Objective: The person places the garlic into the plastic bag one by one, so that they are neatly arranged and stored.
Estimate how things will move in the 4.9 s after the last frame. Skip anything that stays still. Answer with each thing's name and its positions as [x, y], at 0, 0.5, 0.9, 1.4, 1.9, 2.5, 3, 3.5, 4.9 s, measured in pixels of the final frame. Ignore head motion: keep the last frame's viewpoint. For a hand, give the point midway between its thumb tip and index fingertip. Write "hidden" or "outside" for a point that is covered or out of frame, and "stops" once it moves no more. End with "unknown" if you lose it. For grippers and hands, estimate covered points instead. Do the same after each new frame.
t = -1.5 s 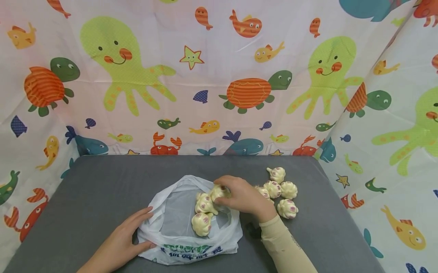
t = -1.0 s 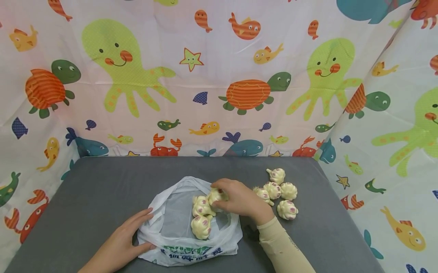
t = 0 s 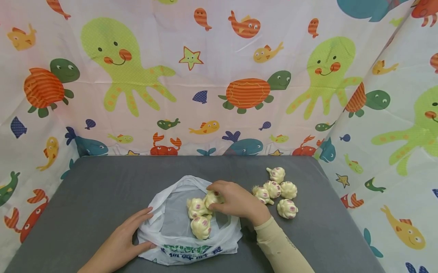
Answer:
right hand: [209, 197] [209, 199] [209, 199] [208, 199] [209, 196] [220, 185] [231, 176] [242, 169] [264, 163]

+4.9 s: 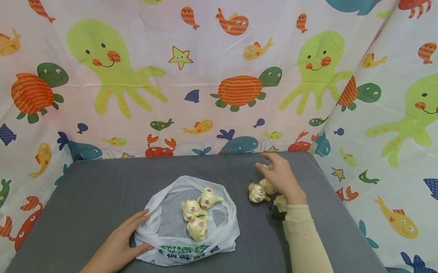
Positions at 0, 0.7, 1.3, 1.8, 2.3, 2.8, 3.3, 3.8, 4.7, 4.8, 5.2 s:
right hand: [259, 160] [266, 159] [269, 161] [270, 163] [270, 165] [269, 166] [269, 166] [270, 166] [269, 165] stops

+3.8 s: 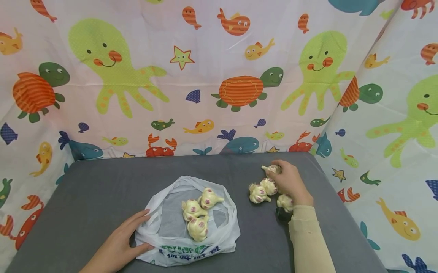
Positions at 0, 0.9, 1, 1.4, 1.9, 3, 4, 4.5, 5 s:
garlic bulb: [272, 171] [272, 170] [272, 169] [271, 166] [270, 164] [264, 165] [256, 166] [251, 168] [247, 171]
right hand: [271, 167] [270, 166] [270, 165] [270, 162] [268, 160] [262, 162] [255, 164] [251, 167] [247, 168]

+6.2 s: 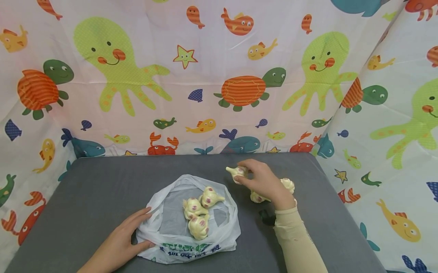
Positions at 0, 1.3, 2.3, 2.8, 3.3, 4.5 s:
garlic bulb: [238, 174] [228, 181] [222, 186] [218, 189] [214, 193] [211, 197]
right hand: [237, 172] [226, 179] [219, 185] [217, 187] [214, 189] [208, 194]

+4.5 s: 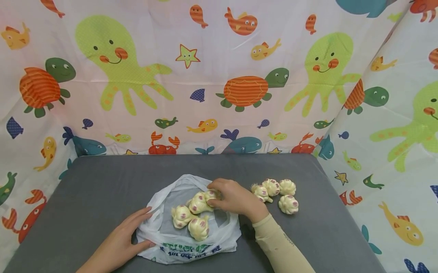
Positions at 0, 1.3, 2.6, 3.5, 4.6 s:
right hand: [209, 195] [210, 193] [227, 185] [243, 188] [254, 192]

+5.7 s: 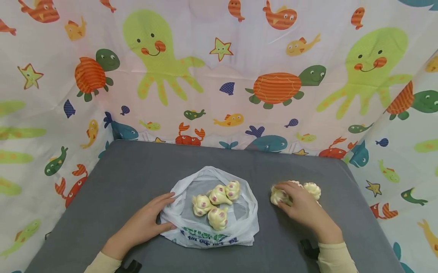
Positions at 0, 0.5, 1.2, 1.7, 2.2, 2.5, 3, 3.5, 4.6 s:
garlic bulb: [279, 196] [280, 197] [280, 196] [279, 193] [276, 190] [273, 188] [269, 187] [262, 186] [250, 188]
right hand: [277, 193] [278, 197] [278, 195] [277, 191] [275, 188] [272, 187] [268, 186] [262, 185] [251, 186]

